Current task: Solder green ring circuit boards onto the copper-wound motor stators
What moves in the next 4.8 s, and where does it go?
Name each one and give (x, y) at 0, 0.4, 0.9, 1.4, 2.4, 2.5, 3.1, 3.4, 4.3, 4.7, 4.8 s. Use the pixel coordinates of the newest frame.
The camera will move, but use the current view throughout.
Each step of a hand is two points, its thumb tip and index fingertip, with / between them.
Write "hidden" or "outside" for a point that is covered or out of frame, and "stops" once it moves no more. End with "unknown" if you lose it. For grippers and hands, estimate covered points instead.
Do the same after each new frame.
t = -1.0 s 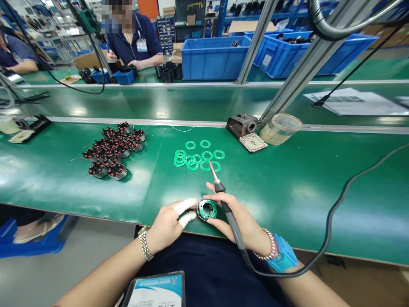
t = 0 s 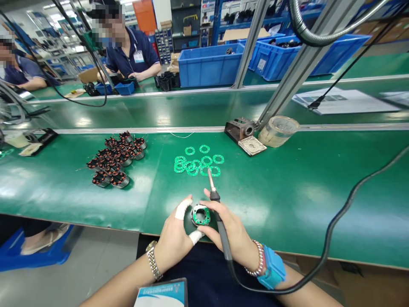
soldering iron: (219, 220) (236, 168) (225, 158) (239, 191) (227, 218) (222, 217) (217, 211) (224, 212) (234, 218) (249, 220) (265, 224)
copper-wound stator with green ring: (201, 216) (157, 160) (159, 145) stops
copper-wound motor stator: (120, 180) (120, 180) (120, 180) (120, 180) (120, 180) (120, 180) (190, 210) (190, 209) (201, 215) (200, 208) (200, 208)
green ring circuit board: (219, 159) (219, 159) (218, 159) (230, 190) (217, 209) (216, 208) (206, 207) (206, 210) (217, 211) (220, 207) (221, 206)
left hand: (198, 226)/(195, 200) (164, 165)/(152, 150) (176, 167)/(177, 156) (190, 169)/(193, 157) (180, 227)/(177, 196) (172, 226)/(169, 196) (192, 220)/(188, 197) (194, 218)/(187, 195) (202, 220)/(211, 201) (204, 218)/(204, 197) (204, 216)/(203, 198)
right hand: (202, 224)/(201, 203) (225, 174)/(223, 161) (221, 162)/(215, 153) (230, 190)/(226, 179) (217, 213)/(211, 203) (212, 212)/(205, 203) (207, 209)/(203, 203) (211, 210)/(209, 199) (224, 212)/(217, 205) (235, 211)/(231, 208) (246, 215)/(241, 209)

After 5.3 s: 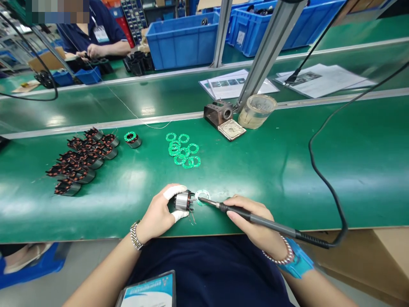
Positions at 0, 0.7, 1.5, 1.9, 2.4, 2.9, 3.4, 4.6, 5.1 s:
soldering iron: (252, 218) (248, 217) (247, 217) (248, 216) (246, 219) (248, 219) (270, 189) (222, 206) (207, 202)
green ring circuit board: (203, 197) (203, 197) (203, 197) (203, 197) (203, 197) (203, 197) (203, 197) (202, 199) (192, 201)
right hand: (229, 208)/(224, 207) (225, 207)/(220, 206) (224, 210)/(219, 210) (227, 209)/(221, 208) (224, 211)/(219, 211) (226, 209)/(220, 209) (249, 178)/(244, 173) (196, 211)/(201, 191) (185, 212)/(187, 185)

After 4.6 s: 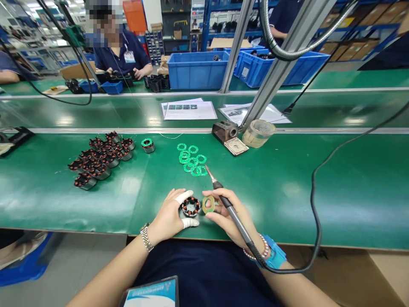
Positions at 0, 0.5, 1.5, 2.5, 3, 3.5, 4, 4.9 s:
soldering iron: (230, 209) (217, 205) (205, 211) (223, 222) (223, 220) (206, 211) (203, 209) (239, 227)
green ring circuit board: (208, 205) (199, 206) (194, 206) (193, 208) (193, 207) (194, 208) stops
left hand: (196, 219)/(194, 193) (196, 218)/(192, 197) (190, 216)/(192, 197) (197, 216)/(193, 197) (194, 222)/(189, 193) (185, 203)/(185, 206) (189, 205)/(186, 206) (189, 204)/(184, 205)
right hand: (207, 211)/(211, 195) (196, 213)/(200, 188) (191, 212)/(189, 196) (213, 218)/(207, 209) (211, 218)/(207, 204) (195, 217)/(190, 199) (194, 203)/(186, 200) (217, 217)/(208, 215)

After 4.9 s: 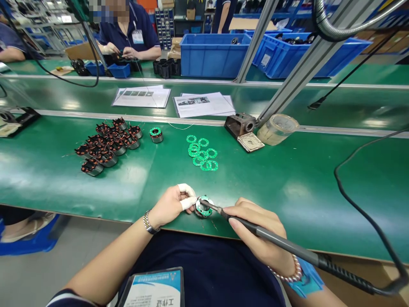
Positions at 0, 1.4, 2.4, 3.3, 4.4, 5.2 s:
soldering iron: (259, 231) (225, 212) (212, 212) (253, 231) (220, 211) (210, 206)
copper-wound motor stator: (203, 208) (204, 207) (198, 209) (201, 208) (201, 207) (195, 212)
green ring circuit board: (204, 206) (205, 206) (198, 207) (202, 206) (202, 205) (196, 211)
left hand: (199, 199)/(194, 200) (201, 212)/(197, 215) (201, 202)/(194, 208) (196, 201)/(192, 204) (190, 218)/(196, 218) (196, 204)/(189, 205)
right hand: (232, 217)/(223, 214) (208, 212)/(206, 198) (203, 204)/(195, 198) (229, 218)/(219, 216) (206, 211)/(199, 197) (197, 200)/(191, 193)

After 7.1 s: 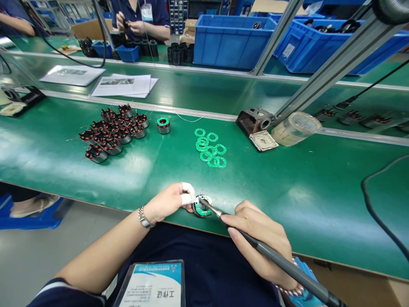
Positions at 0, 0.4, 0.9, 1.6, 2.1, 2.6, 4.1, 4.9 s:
soldering iron: (261, 246) (261, 247) (300, 217) (329, 182) (317, 210) (300, 247) (266, 253) (257, 248)
thin silver solder wire: (176, 113) (176, 113) (176, 113) (176, 113) (173, 107) (149, 120) (148, 127) (153, 131)
left hand: (198, 199)/(193, 201) (197, 199)/(193, 200) (197, 199)/(192, 200) (204, 132)/(205, 129) (216, 119)/(214, 115) (191, 192)/(192, 197) (196, 199)/(193, 201) (197, 199)/(194, 201)
right hand: (233, 227)/(221, 222) (235, 227)/(223, 224) (270, 196)/(261, 188) (307, 161)/(307, 150) (297, 201)/(294, 189) (277, 233)/(273, 223) (247, 235)/(236, 228) (233, 229)/(222, 223)

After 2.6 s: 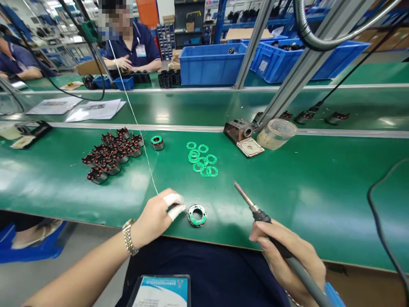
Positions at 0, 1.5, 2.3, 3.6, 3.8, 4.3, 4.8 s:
soldering iron: (278, 243) (248, 251) (242, 249) (213, 220) stops
thin silver solder wire: (142, 141) (141, 147) (145, 150) stops
left hand: (183, 202)/(185, 207) (190, 209)/(187, 211) (190, 209)/(188, 211) (187, 210)/(189, 204) (184, 212)/(189, 209) (181, 212)/(189, 206) (185, 213)/(189, 210)
right hand: (260, 233)/(253, 223) (234, 237)/(220, 231) (222, 233)/(211, 229) (196, 223)/(197, 205) stops

